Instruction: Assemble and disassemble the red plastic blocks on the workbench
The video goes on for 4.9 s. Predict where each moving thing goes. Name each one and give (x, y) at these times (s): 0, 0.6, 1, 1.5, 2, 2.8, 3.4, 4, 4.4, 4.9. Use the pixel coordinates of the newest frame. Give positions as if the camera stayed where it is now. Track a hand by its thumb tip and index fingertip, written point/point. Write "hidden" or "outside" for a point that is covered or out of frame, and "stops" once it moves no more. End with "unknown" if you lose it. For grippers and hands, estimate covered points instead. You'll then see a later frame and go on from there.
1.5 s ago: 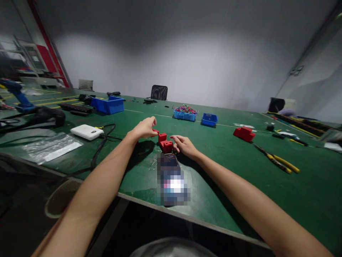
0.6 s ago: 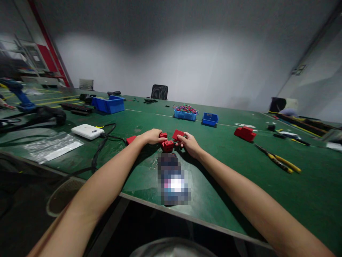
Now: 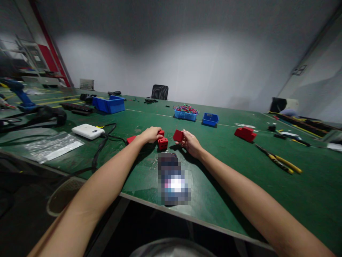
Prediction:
left hand: (161, 136)/(161, 136) (162, 137)/(161, 137) (162, 137)/(158, 138) (162, 134)/(162, 133) (164, 135)/(163, 131) (163, 135)/(163, 135) (163, 135)/(163, 133) (164, 133)/(163, 130) (165, 134)/(166, 133) (167, 134)/(167, 132)
right hand: (182, 130)/(180, 133) (178, 135)/(178, 135) (177, 140)/(179, 132) (178, 138)/(178, 133) (178, 144)/(179, 138) (187, 141)/(185, 133) (177, 139)/(181, 137) (175, 138)/(178, 137) (177, 135)/(177, 135) (182, 131)/(180, 133)

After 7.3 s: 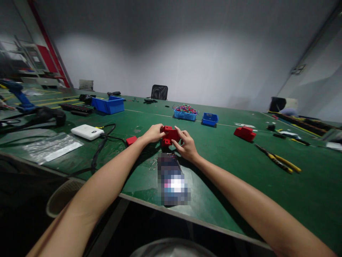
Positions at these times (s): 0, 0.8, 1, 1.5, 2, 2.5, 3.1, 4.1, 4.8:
left hand: (165, 133)/(165, 132) (167, 134)/(166, 131) (167, 134)/(167, 131) (169, 134)/(169, 131) (170, 134)/(170, 131) (170, 135)/(169, 131) (172, 137)/(171, 134) (175, 139)/(174, 133) (164, 126)/(159, 130)
right hand: (173, 140)/(174, 127) (174, 142)/(172, 127) (175, 141)/(173, 127) (173, 143)/(170, 130) (173, 142)/(173, 129) (172, 143)/(170, 130) (172, 142)/(171, 129) (170, 144)/(170, 131) (169, 142)/(169, 132)

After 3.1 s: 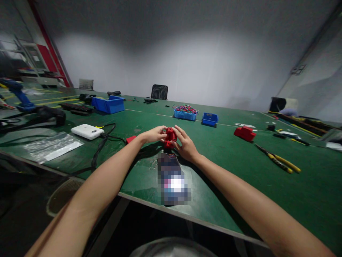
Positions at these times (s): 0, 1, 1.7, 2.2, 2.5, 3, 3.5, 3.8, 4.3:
flat red plastic block: (173, 136) (171, 135) (171, 136) (170, 136) (170, 136) (171, 137) (174, 139) (177, 138) (180, 135)
flat red plastic block: (131, 140) (131, 140) (132, 140) (132, 141) (154, 138) (163, 136) stops
left hand: (172, 137)/(171, 133) (175, 138)/(174, 132) (164, 126)/(159, 130) (142, 142)/(138, 134) (161, 133)/(156, 134) (167, 120)/(174, 135) (169, 129)/(169, 132) (169, 127)/(169, 128) (166, 126)/(167, 128)
right hand: (172, 142)/(171, 129) (170, 143)/(170, 130) (169, 142)/(169, 132) (169, 142)/(165, 139) (169, 143)/(165, 138) (168, 147)/(167, 135) (171, 139)/(169, 137) (173, 142)/(172, 136) (176, 137)/(178, 132)

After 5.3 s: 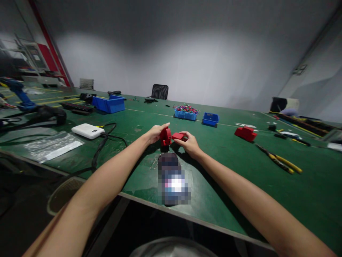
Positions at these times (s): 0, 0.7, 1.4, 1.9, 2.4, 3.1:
right hand: (175, 140)/(178, 134) (180, 132)/(181, 132) (177, 136)/(179, 134) (175, 143)/(175, 138) (175, 138)/(175, 138) (174, 139)/(174, 137)

